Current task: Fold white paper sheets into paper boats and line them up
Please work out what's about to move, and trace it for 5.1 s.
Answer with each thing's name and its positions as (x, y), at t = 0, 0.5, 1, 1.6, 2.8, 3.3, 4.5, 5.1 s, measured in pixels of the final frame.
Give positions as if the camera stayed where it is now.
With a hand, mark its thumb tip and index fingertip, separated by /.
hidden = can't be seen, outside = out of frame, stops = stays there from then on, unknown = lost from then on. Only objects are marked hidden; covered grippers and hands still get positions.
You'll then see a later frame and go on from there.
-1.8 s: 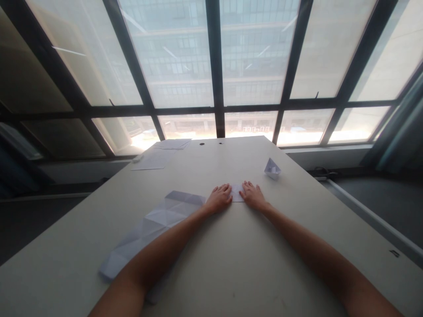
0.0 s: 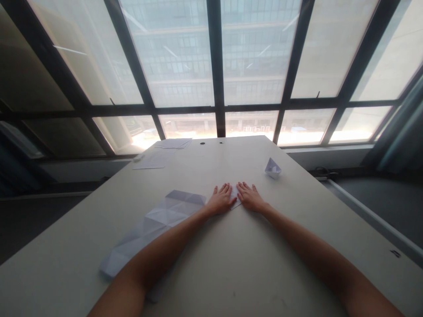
left hand: (237, 198)/(233, 187) (231, 192)/(231, 188) (232, 194)/(235, 187) (237, 198)/(234, 187) (235, 198)/(237, 186) (236, 198)/(238, 188) (235, 197)/(234, 186) (240, 205)/(246, 191)

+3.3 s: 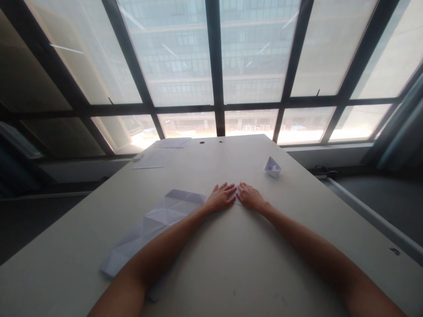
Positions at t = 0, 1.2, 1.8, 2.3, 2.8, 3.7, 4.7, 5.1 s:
left hand: (236, 197)/(238, 187) (235, 196)/(234, 185) (240, 204)/(246, 190) (242, 204)/(248, 201) (236, 197)/(239, 187) (235, 199)/(241, 189) (240, 202)/(242, 190) (236, 195)/(240, 193)
right hand: (237, 194)/(237, 186) (241, 191)/(242, 183) (241, 191)/(235, 185) (244, 189)/(240, 184) (241, 192)/(234, 186) (242, 189)/(236, 185) (242, 192)/(237, 186) (240, 187)/(237, 191)

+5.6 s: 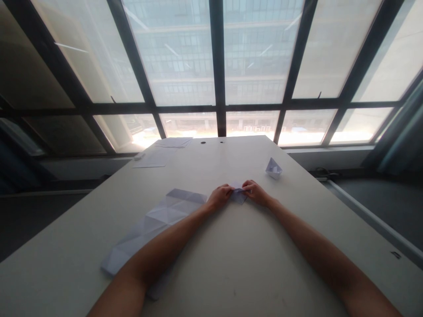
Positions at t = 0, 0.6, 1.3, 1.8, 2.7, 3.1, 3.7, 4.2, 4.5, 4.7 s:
left hand: (233, 191)/(236, 193) (230, 188)/(233, 186) (230, 190)/(231, 188) (234, 196)/(239, 190) (239, 202)/(240, 190) (239, 203)/(241, 191) (239, 202)/(241, 191) (236, 197)/(239, 189) stops
right hand: (240, 191)/(239, 193) (245, 187)/(241, 185) (245, 187)/(245, 188) (243, 190)/(240, 189) (242, 191)/(241, 183) (246, 192)/(244, 182) (254, 188)/(249, 176) (238, 194)/(237, 185) (237, 197)/(233, 186) (236, 198)/(232, 187)

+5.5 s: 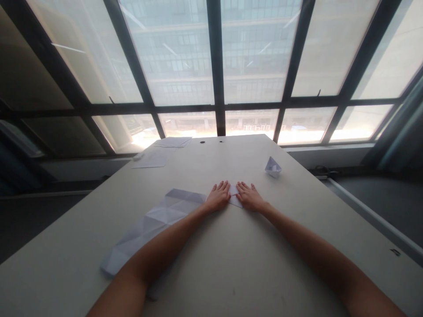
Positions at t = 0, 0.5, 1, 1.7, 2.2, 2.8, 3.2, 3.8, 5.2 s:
small folded white paper: (235, 195) (236, 194) (238, 193) (239, 192) (237, 190) (235, 189) (238, 189) (241, 189) (235, 189)
left hand: (230, 193)/(231, 185) (229, 192)/(235, 188) (237, 198)/(237, 186) (236, 198)/(236, 187) (233, 189)/(235, 189) (230, 193)/(236, 187) (238, 198)/(238, 186) (238, 199)/(241, 190) (235, 195)/(232, 185)
right hand: (236, 195)/(235, 185) (241, 193)/(241, 183) (239, 196)/(237, 184) (240, 201)/(236, 184) (240, 190)/(237, 188) (247, 192)/(235, 185) (237, 192)/(238, 183) (251, 192)/(247, 180) (235, 193)/(238, 184)

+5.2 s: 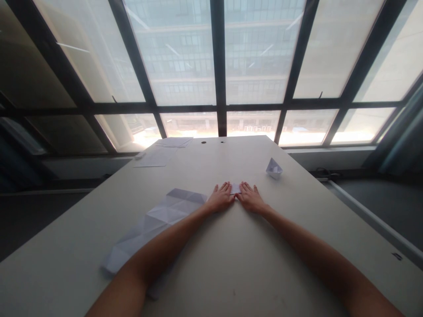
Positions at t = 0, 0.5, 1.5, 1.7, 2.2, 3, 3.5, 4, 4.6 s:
left hand: (236, 196)/(233, 186) (238, 198)/(239, 187) (238, 197)/(236, 186) (237, 196)/(236, 185) (236, 196)/(235, 186) (236, 195)/(236, 187) (237, 195)/(236, 192) stops

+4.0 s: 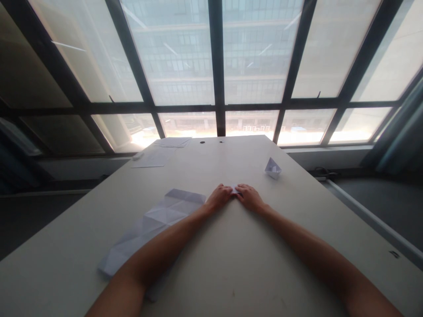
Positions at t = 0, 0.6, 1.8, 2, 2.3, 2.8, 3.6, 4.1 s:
left hand: (236, 194)/(235, 195) (234, 191)/(235, 194) (230, 187)/(232, 188) (230, 190)/(231, 191) (233, 193)/(235, 186) stops

